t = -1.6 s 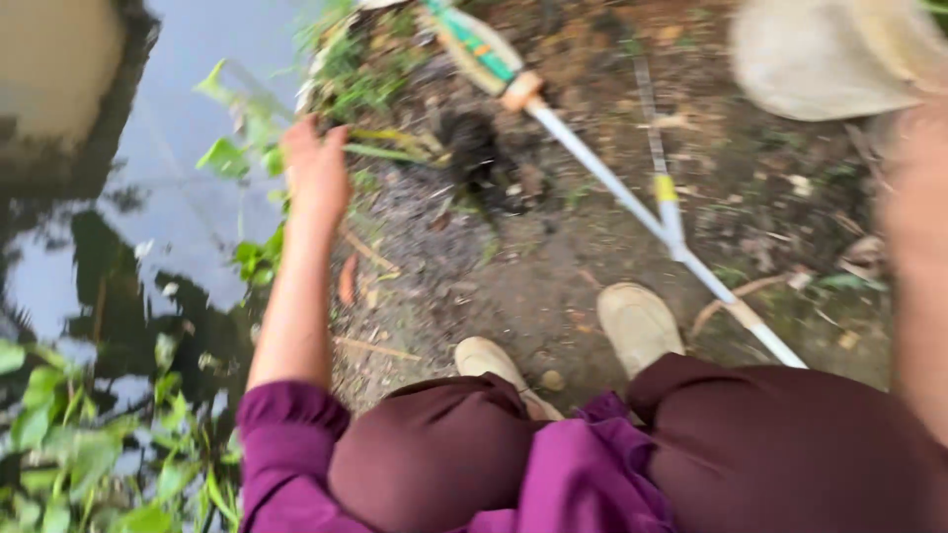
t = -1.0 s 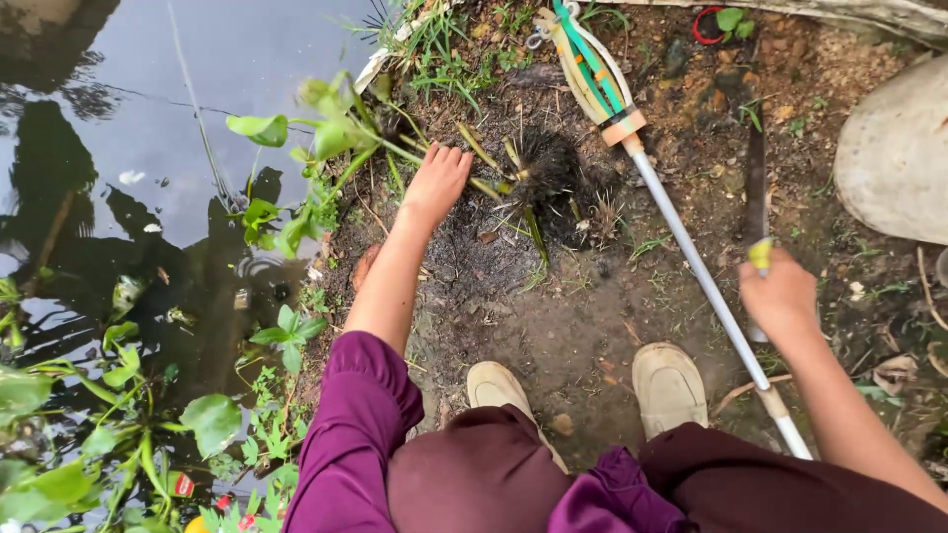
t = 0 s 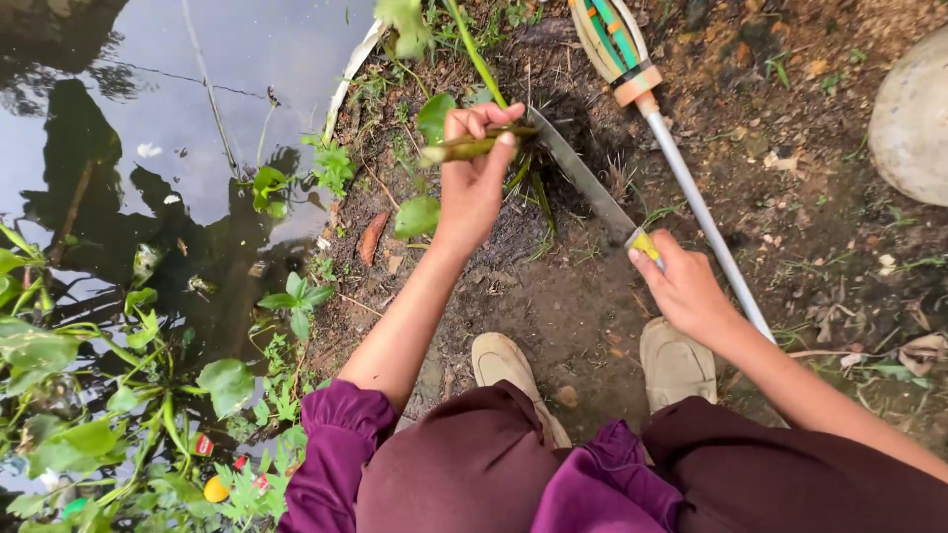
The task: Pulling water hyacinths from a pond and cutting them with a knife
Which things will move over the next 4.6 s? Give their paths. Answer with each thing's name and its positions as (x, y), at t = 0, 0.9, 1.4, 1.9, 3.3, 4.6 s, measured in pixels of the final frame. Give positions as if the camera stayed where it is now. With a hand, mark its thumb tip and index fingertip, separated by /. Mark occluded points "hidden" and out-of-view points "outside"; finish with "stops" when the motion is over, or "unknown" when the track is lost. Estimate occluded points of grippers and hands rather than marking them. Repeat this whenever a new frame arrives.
knife with yellow handle: (600, 200) (614, 209) (629, 183) (763, 139) (663, 205) (657, 233)
water hyacinth with long stalks: (467, 141) (464, 154) (475, 162) (492, 149) (508, 217) (469, 228)
left hand: (508, 133)/(483, 139) (486, 204)/(464, 152) (505, 173)/(495, 156) (525, 152)/(509, 152) (539, 239)/(529, 219) (510, 245)/(531, 224)
right hand: (636, 258)/(647, 259) (641, 261)/(655, 270) (650, 244)/(666, 251) (719, 220)/(709, 231) (684, 252)/(697, 256) (571, 236)/(530, 195)

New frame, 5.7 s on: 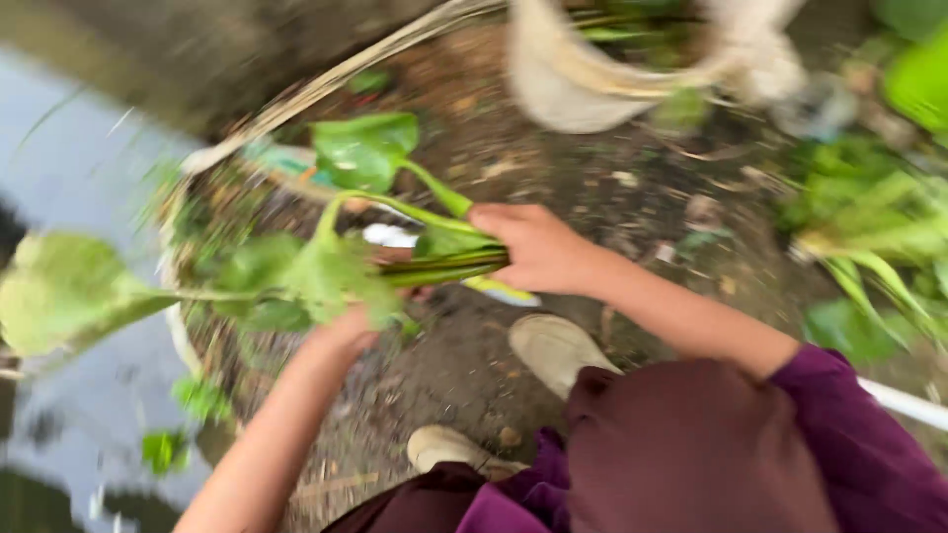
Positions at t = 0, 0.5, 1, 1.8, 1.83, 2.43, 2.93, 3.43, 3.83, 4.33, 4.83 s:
long pole with green claw: (896, 403) (896, 403) (896, 403) (896, 403) (896, 403) (896, 403) (896, 403) (473, 245) (480, 219) (507, 224) (507, 224)
water hyacinth with long stalks: (370, 269) outside outside outside outside outside hidden hidden hidden hidden hidden
small water hyacinth: (163, 450) (163, 450) (163, 450) (163, 450) (163, 450) (163, 450) (163, 450) (163, 450) (163, 450) (163, 450) (103, 485)
left hand: (424, 282)/(426, 264) (590, 157)/(596, 106) (513, 157)/(516, 132) (512, 174)/(518, 149) (513, 174)/(518, 149) (486, 188)/(496, 166) (310, 232)/(314, 216) (286, 322)/(287, 310) (208, 407)/(193, 389) (195, 486)/(174, 477) (42, 521)/outside
right hand: (470, 277)/(464, 232) outside outside outside outside (814, 260)/(872, 271) (785, 139)/(785, 166) (583, 277)/(588, 262) (591, 254)/(600, 238) (610, 174)/(599, 167) (543, 272)/(530, 255)

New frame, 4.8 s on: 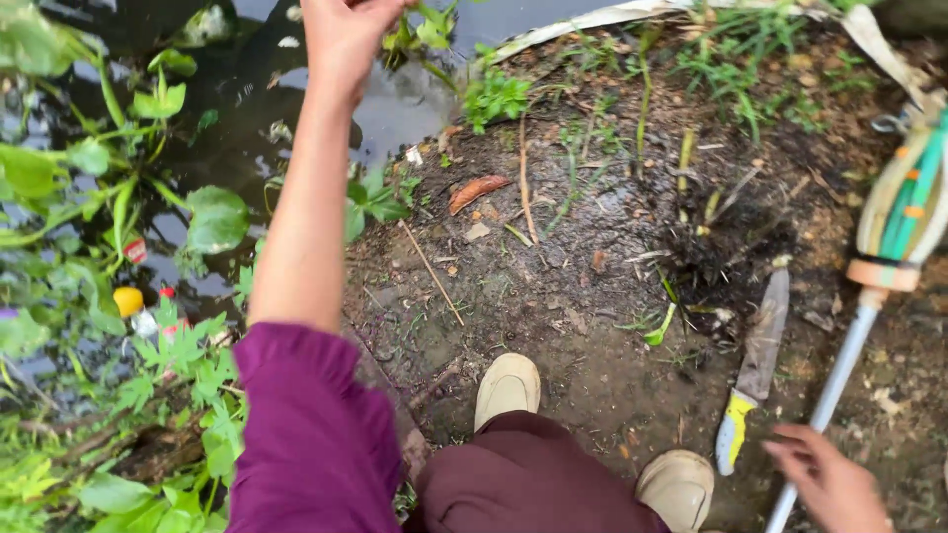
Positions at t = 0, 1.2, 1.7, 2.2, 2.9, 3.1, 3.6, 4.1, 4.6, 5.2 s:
knife with yellow handle: (755, 367) (812, 385) (877, 393) (757, 401) stops
small water hyacinth: (419, 30) (771, 151) (781, 200) (860, 261) outside outside outside outside stops
left hand: (409, 0)/(388, 8) (771, 199)/(793, 195) (870, 255)/(842, 247) outside outside outside outside outside outside (858, 202)/(802, 131)
right hand: (775, 460)/(780, 434) (809, 450)/(797, 453) (872, 466)/(847, 457) (848, 448)/(853, 430) outside outside outside outside outside unknown

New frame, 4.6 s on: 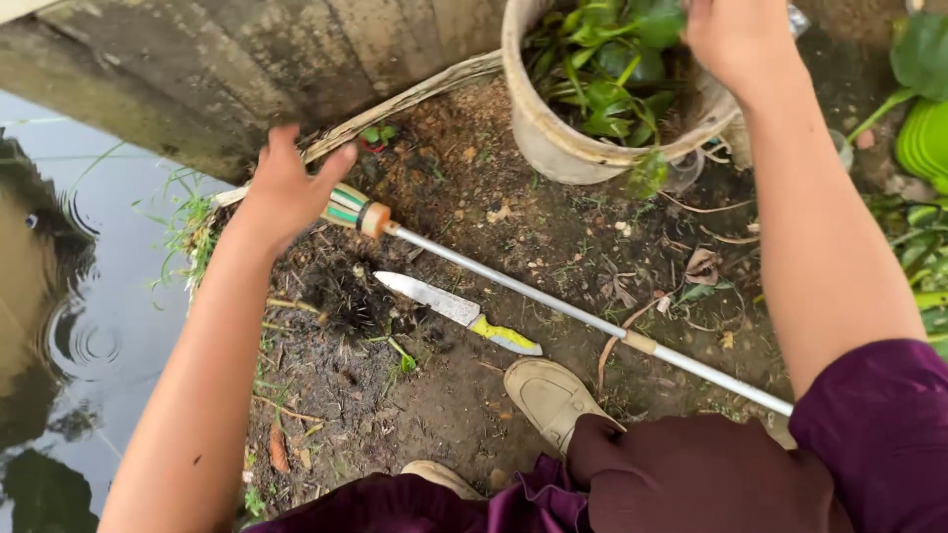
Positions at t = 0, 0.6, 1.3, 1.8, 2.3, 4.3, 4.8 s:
wilted green leaf: (647, 173) (673, 165) (698, 157) hidden hidden hidden hidden
left hand: (351, 148)/(295, 132) (198, 321)/(178, 318) (223, 434)/(222, 431) (231, 428)/(229, 425) (186, 450)/(219, 451) outside unknown

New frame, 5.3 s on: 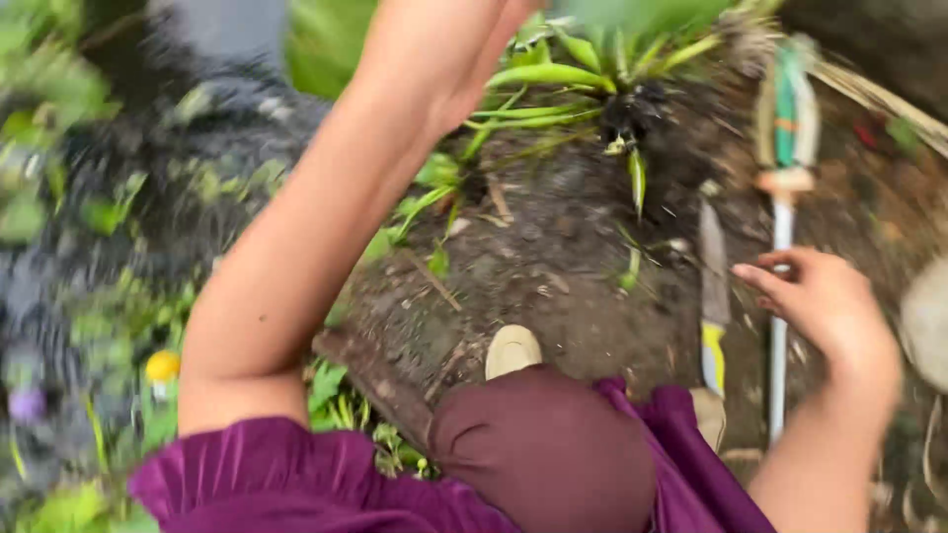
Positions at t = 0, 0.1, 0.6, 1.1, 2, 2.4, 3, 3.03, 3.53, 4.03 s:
knife with yellow handle: (714, 296) (714, 296) (723, 324) (800, 310) (700, 206) outside (813, 209) (844, 212) (716, 240) (868, 203)
large leafy water hyacinth: (510, 130) (596, 105) (674, 86) (674, 86) (680, 136) (672, 142) (662, 129) (660, 128) (646, 118) (645, 150)
right hand: (738, 274)/(755, 277) (741, 315)/(762, 324) (726, 361)/(734, 352) (830, 352)/(826, 343) (673, 265)/(660, 275) (784, 303)/(781, 306) (772, 279)/(762, 285) (799, 279)/(796, 282) (716, 283)/(704, 303) (860, 260)/(842, 292)

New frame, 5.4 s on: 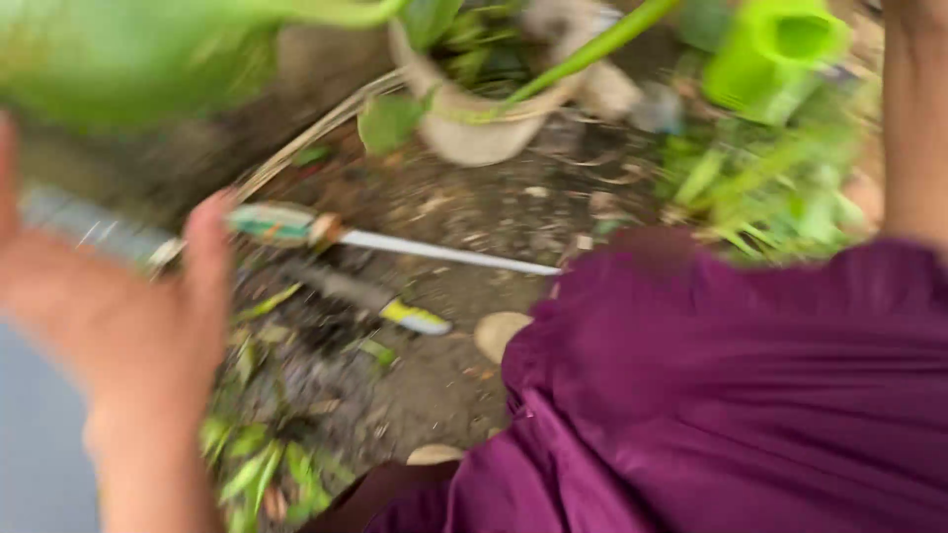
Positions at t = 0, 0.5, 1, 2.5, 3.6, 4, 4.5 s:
knife with yellow handle: (370, 299) (370, 299) (370, 299) (365, 279) (337, 212) (355, 274) (361, 294)
large leafy water hyacinth: hidden outside (766, 139) hidden hidden hidden hidden
water hyacinth with spiky roots: hidden hidden hidden (212, 500) (243, 361) (257, 361) (270, 347)

